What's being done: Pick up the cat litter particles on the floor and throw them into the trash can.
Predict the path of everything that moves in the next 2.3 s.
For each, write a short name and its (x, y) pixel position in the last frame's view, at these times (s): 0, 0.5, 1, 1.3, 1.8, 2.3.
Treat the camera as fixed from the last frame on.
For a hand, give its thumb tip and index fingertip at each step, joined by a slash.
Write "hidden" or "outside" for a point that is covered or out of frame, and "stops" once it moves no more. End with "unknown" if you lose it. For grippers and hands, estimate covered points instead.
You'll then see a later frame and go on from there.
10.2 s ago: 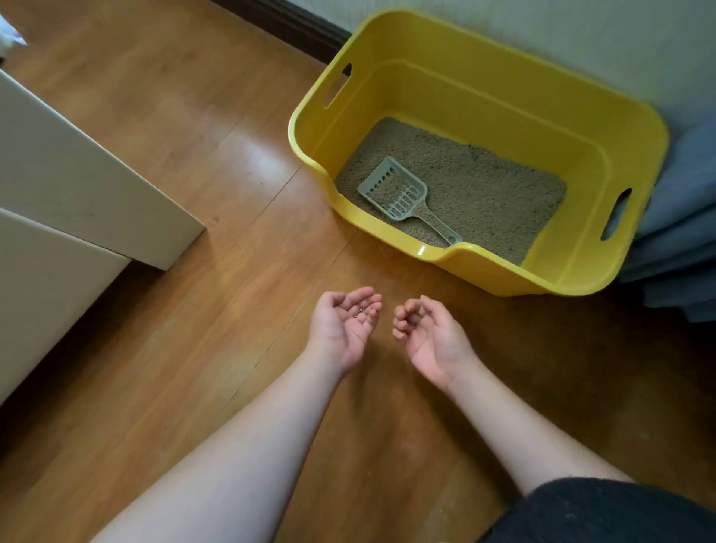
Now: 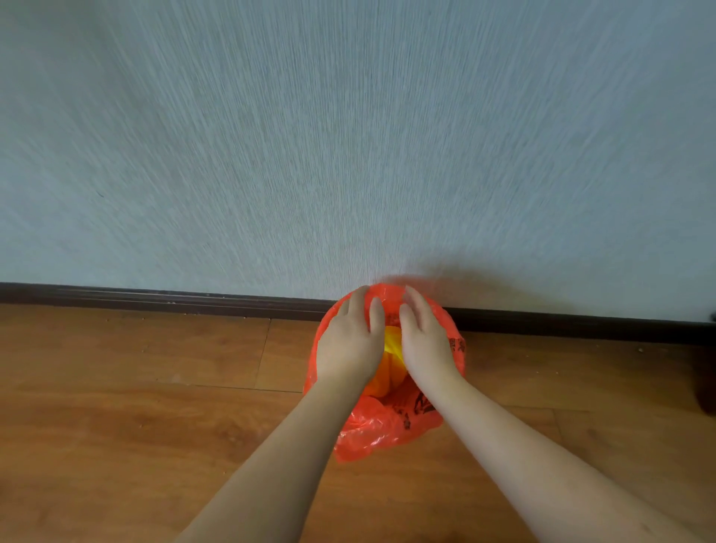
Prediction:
right hand: (404, 303)/(404, 284) (400, 335)/(409, 310) (405, 345)/(413, 306) (417, 344)/(422, 307) (480, 236)/(475, 214) unknown

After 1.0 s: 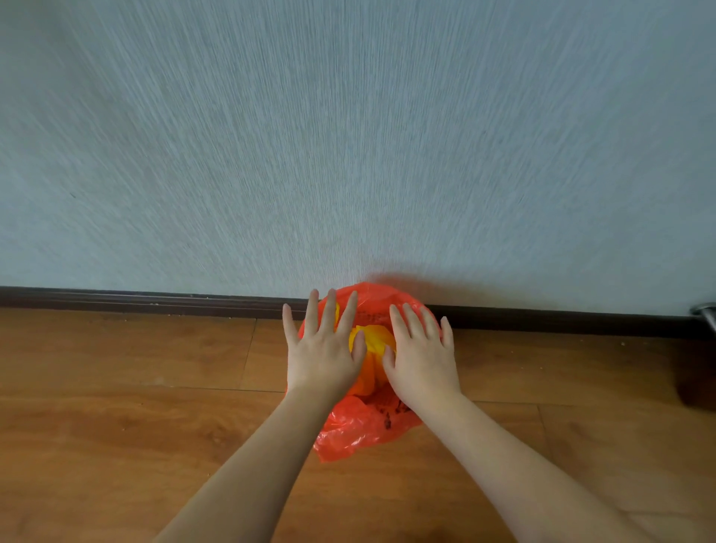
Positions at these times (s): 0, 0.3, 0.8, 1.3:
left hand: (360, 328)/(350, 292) (365, 330)/(353, 292) (380, 244)/(351, 207) unknown
right hand: (386, 343)/(395, 305) (397, 343)/(403, 306) (442, 238)/(443, 215) unknown

